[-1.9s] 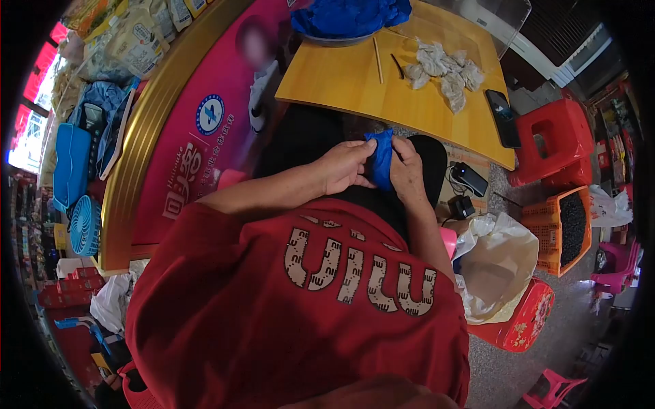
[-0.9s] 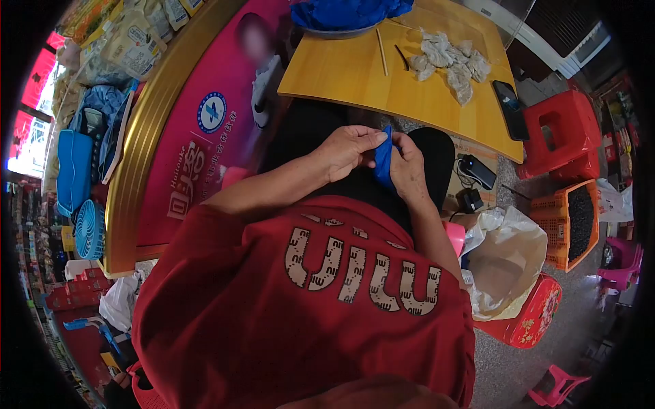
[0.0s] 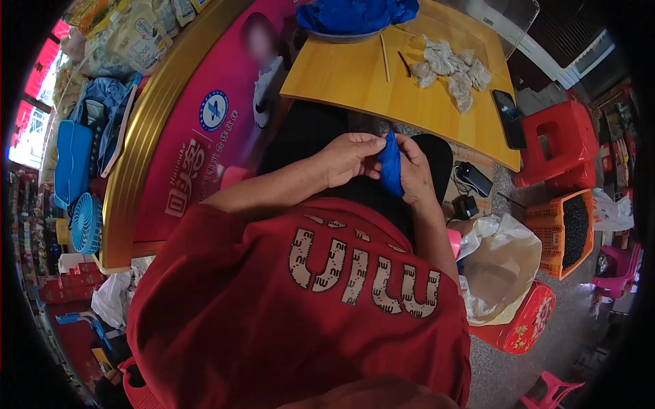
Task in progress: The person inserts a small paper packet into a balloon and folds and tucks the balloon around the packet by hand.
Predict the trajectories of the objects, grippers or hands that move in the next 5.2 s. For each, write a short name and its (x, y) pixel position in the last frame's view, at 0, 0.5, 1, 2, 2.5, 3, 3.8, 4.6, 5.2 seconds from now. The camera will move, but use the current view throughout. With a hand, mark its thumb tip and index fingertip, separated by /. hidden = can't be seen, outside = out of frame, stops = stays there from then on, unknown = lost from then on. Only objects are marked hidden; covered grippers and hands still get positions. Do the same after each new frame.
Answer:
blue balloon: (391, 164) (390, 165) (386, 165) (384, 162) (380, 142) (380, 145) (477, 80) (417, 112) (414, 94)
left hand: (382, 141)/(388, 147) (384, 139)/(388, 152) (389, 148)/(393, 149) (381, 141)/(383, 144) (362, 124)/(370, 128) (372, 141)/(372, 136) (332, 116)/(343, 116) (330, 62)/(411, 125) (385, 131)/(398, 124)
right hand: (392, 147)/(387, 139) (393, 150)/(388, 144) (394, 150)/(388, 140) (390, 151)/(385, 147) (388, 155)/(386, 141) (392, 152)/(393, 147) (486, 90)/(488, 82) (438, 82)/(440, 84) (436, 82)/(437, 79)

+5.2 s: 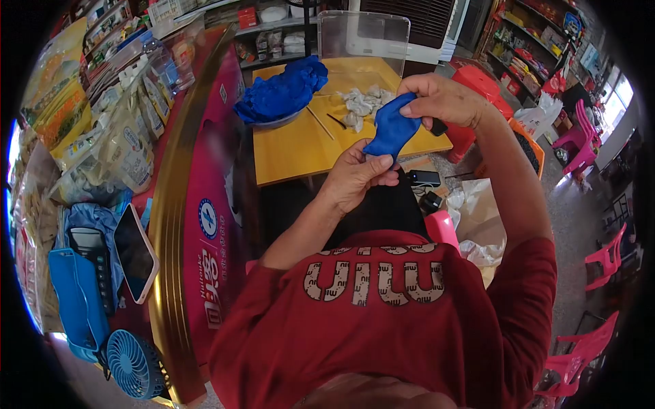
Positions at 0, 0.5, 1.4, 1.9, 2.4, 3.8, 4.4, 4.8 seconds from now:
blue balloon: (393, 128) (380, 132) (387, 128) (400, 134) (395, 175) (398, 174) (391, 160) (398, 159)
left hand: (388, 155)/(388, 150) (370, 153)/(373, 157) (373, 153)/(373, 147) (391, 173)/(389, 159) (401, 200)/(405, 185) (400, 200)/(400, 187) (398, 181)/(398, 174) (396, 178)/(402, 170)
right hand: (404, 115)/(400, 114) (391, 114)/(387, 115) (400, 108)/(396, 108) (414, 114)/(408, 113) (399, 163)/(391, 160) (404, 165)/(395, 160) (399, 150)/(391, 146) (405, 139)/(399, 137)

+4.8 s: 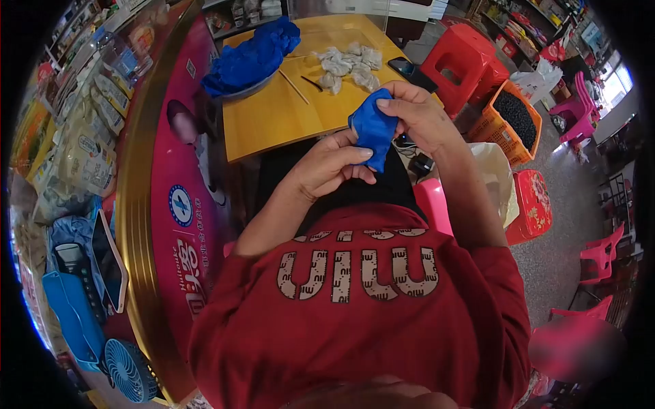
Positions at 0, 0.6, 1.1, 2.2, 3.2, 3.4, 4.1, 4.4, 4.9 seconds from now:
blue balloon: (374, 128) (375, 122) (368, 139) (373, 122) (363, 121) (362, 117) (361, 141) (337, 117) (343, 115)
left hand: (370, 152)/(379, 142) (367, 139)/(365, 128) (360, 138)/(365, 128) (365, 146)/(359, 122) (365, 144)/(359, 121) (357, 135)/(343, 110) (357, 136)/(353, 137) (333, 116)/(327, 123) (331, 111)/(330, 124)
right hand: (381, 104)/(374, 102) (392, 102)/(386, 95) (379, 125)/(372, 116) (386, 97)/(380, 97) (374, 99)/(367, 96) (383, 92)/(375, 90) (366, 121)/(363, 120) (353, 132)/(351, 138) (352, 137)/(355, 147)

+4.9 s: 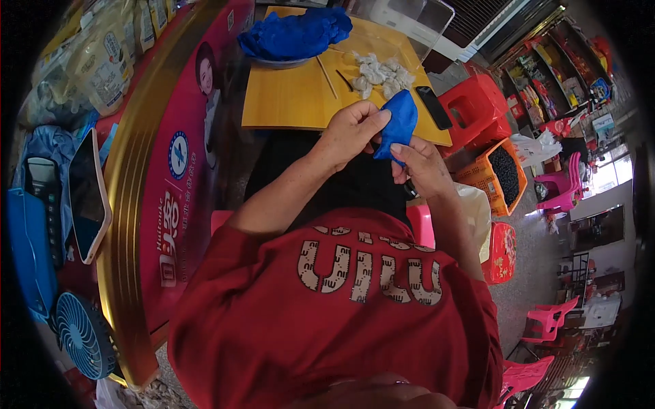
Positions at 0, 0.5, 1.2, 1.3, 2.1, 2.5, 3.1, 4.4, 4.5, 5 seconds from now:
blue balloon: (397, 125) (411, 128) (420, 136) (418, 138) (414, 134) (408, 132) (407, 136) (372, 131) (365, 132) (378, 147)
left hand: (391, 117)/(383, 128) (402, 142)/(389, 155) (406, 156)/(400, 162) (407, 161)/(402, 166) (411, 160)/(412, 158) (410, 158)/(409, 147) (404, 156)/(396, 141) (375, 147)/(370, 134) (368, 148)/(361, 135) (380, 158)/(380, 149)
right hand: (396, 147)/(393, 157) (412, 147)/(400, 153) (416, 165)/(405, 162) (415, 166)/(404, 164) (421, 174)/(412, 173) (414, 174)/(413, 175) (416, 157)/(414, 162) (386, 152)/(392, 146) (380, 151)/(386, 146) (391, 155)/(389, 155)

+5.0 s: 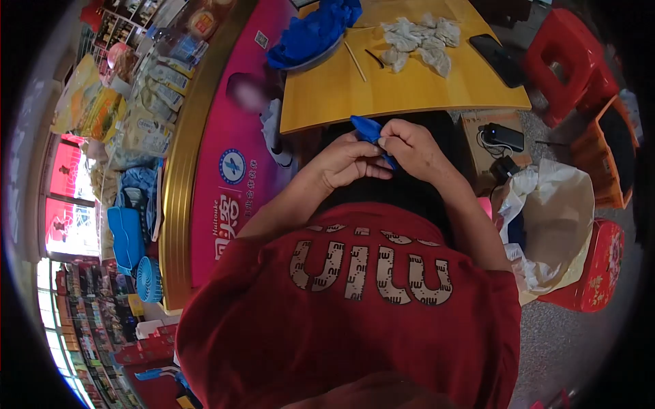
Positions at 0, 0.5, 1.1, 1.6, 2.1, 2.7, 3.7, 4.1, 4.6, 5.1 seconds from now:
blue balloon: (370, 134) (368, 139) (360, 126) (367, 136) (372, 137) (374, 138) (373, 135) (375, 141) (366, 132) (366, 125)
left hand: (376, 146)/(384, 134) (390, 155)/(395, 147) (378, 130)/(371, 115) (385, 140)/(383, 123) (387, 140)/(383, 133) (388, 141)/(383, 133) (387, 148)/(381, 128) (387, 153)/(383, 131) (377, 139)/(377, 130) (373, 132)/(374, 125)
right hand: (387, 140)/(388, 140) (384, 151)/(385, 148) (393, 127)/(390, 134) (398, 130)/(395, 131) (401, 128)/(400, 131) (403, 127)/(397, 129) (404, 124)/(397, 126) (406, 124)/(400, 127) (396, 135)/(391, 136) (395, 139)/(388, 135)

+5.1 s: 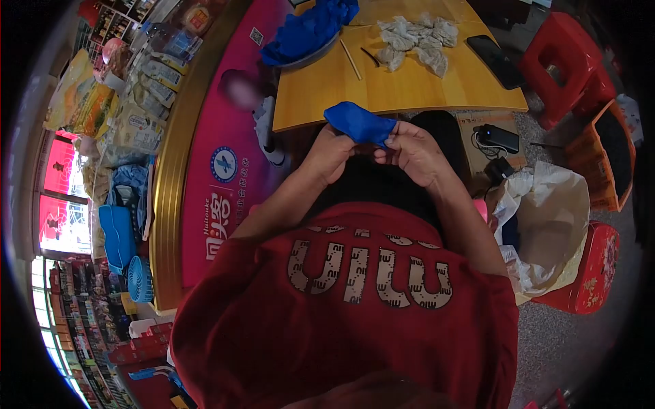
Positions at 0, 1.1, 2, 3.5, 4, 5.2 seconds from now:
blue balloon: (360, 124) (369, 134) (366, 141) (352, 129) (354, 128) (357, 145)
left hand: (368, 132)/(369, 124) (381, 144)/(377, 131) (379, 150)/(376, 135) (366, 123)/(373, 127) (368, 127)/(376, 131) (376, 147)/(379, 145)
right hand: (390, 139)/(382, 134) (393, 146)/(389, 132) (376, 150)/(377, 138) (404, 117)/(398, 119) (390, 137)/(388, 141) (386, 144)/(383, 135)

